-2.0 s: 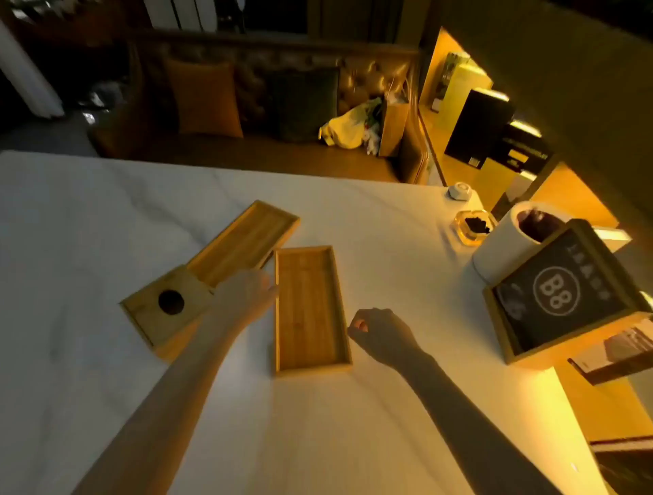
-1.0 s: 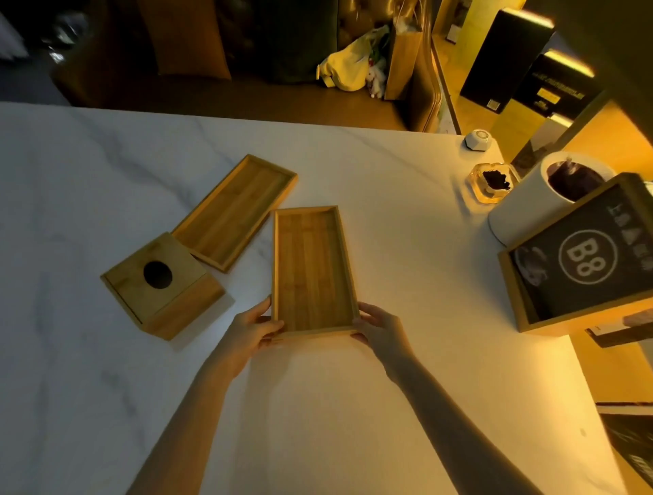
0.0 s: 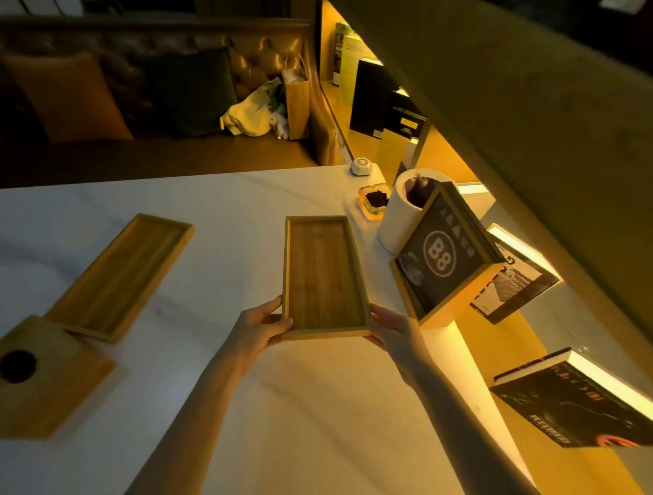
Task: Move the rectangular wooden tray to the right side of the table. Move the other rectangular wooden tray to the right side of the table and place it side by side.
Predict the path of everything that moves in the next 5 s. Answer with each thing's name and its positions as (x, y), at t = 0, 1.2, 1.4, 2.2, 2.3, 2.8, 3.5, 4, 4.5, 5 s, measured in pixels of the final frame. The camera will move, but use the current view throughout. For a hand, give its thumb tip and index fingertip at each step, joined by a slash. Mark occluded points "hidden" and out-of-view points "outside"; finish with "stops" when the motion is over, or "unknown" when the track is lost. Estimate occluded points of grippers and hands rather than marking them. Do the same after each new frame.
rectangular wooden tray: (324, 276) (355, 276) (355, 276) (360, 273) (361, 273) stops
left hand: (290, 319)/(288, 298) (331, 319)/(321, 297) (330, 320)/(321, 297) (340, 335)/(339, 314) (341, 338)/(341, 317) (347, 346)/(347, 324) (348, 332)/(346, 316) (225, 306)/(225, 303) (89, 290)/(84, 258) (58, 300)/(68, 301)
right hand: (368, 320)/(360, 308) (397, 320)/(396, 309) (393, 326)/(395, 309) (382, 346)/(389, 321) (383, 346)/(389, 322) (392, 348)/(397, 323) (386, 350)/(391, 334) (284, 295)/(294, 296) (144, 297)/(156, 270) (111, 326)/(138, 301)

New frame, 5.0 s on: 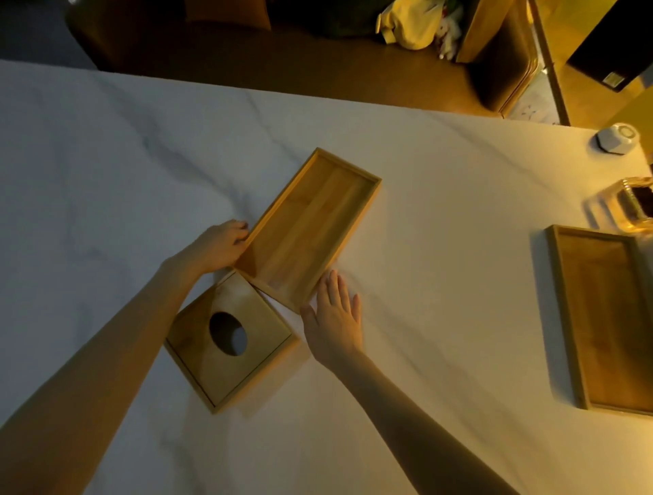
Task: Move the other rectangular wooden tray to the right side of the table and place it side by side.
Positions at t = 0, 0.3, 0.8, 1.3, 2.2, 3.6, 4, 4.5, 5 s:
rectangular wooden tray: (307, 229) (311, 225) (331, 215) (436, 222) (516, 298) (498, 296) (506, 298) (511, 299) (520, 307)
left hand: (244, 243)/(247, 242) (256, 235)/(265, 232) (279, 233)/(286, 212) (379, 291)/(380, 249) (483, 349)/(484, 317) (460, 347)/(447, 314) (468, 350)/(453, 319) (516, 398)/(462, 346) (532, 416)/(479, 354)
right hand: (304, 297)/(326, 269) (312, 277)/(324, 253) (357, 282)/(357, 256) (497, 332)/(492, 287) (578, 389)/(560, 360) (550, 377)/(538, 353) (548, 389)/(551, 358) (535, 423)/(529, 394) (552, 430)/(547, 399)

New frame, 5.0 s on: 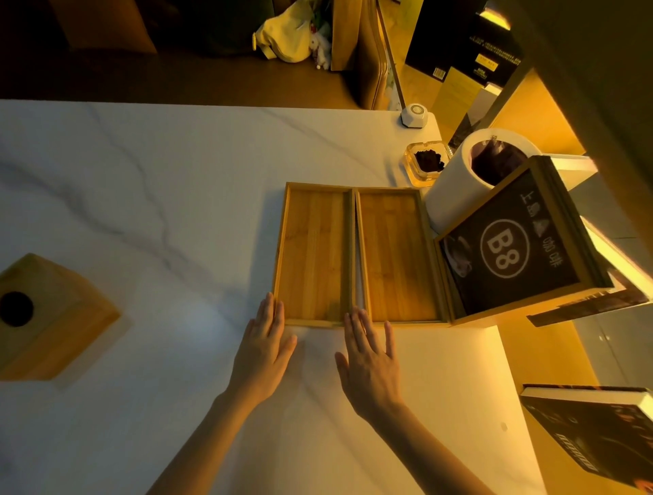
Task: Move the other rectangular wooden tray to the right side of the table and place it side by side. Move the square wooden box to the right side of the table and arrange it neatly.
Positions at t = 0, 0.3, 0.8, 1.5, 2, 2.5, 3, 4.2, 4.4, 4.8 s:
square wooden box with oval hole: (37, 317) (37, 317) (37, 317) (37, 317) (37, 317) (28, 321) (58, 314) (427, 391) (444, 410) (453, 419)
left hand: (299, 334)/(281, 298) (304, 338)/(287, 305) (307, 337)/(291, 314) (210, 330)/(218, 323) outside outside (13, 327)/(8, 299) (408, 400)/(372, 339) (419, 418)/(384, 356) (429, 433)/(394, 368)
right hand: (334, 348)/(349, 329) (347, 343)/(359, 332) (348, 347)/(362, 327) (235, 328)/(252, 326) (69, 326)/(91, 289) (46, 346)/(99, 300) (64, 334)/(106, 319) (455, 446)/(489, 406) (473, 465)/(506, 428) (478, 466)/(507, 431)

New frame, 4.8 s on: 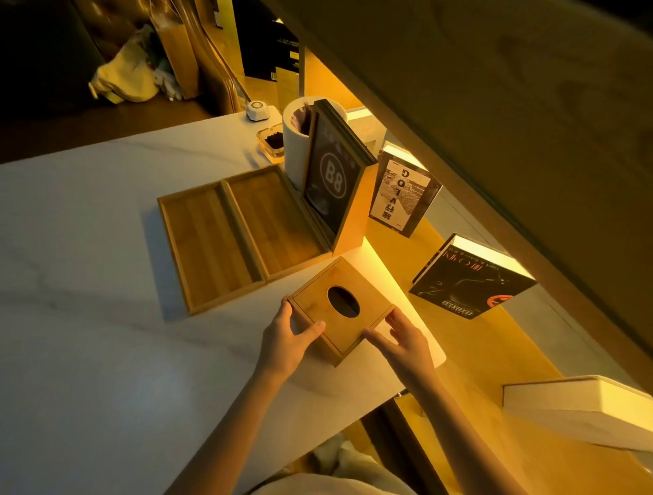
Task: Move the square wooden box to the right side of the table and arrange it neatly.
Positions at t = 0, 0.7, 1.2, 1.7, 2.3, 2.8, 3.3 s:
square wooden box with oval hole: (342, 308) (342, 309) (341, 308) (344, 299) (355, 275) (359, 265) (359, 264)
left hand: (322, 321)/(288, 293) (326, 325)/(288, 286) (319, 317)/(291, 274) (322, 305)/(297, 269) (333, 278)/(309, 247) (339, 267)/(315, 237) (337, 266)/(315, 238)
right hand: (360, 324)/(378, 297) (364, 323)/(384, 295) (356, 327)/(383, 303) (357, 317)/(383, 298) (365, 291)/(390, 275) (375, 281)/(390, 265) (375, 277)/(400, 252)

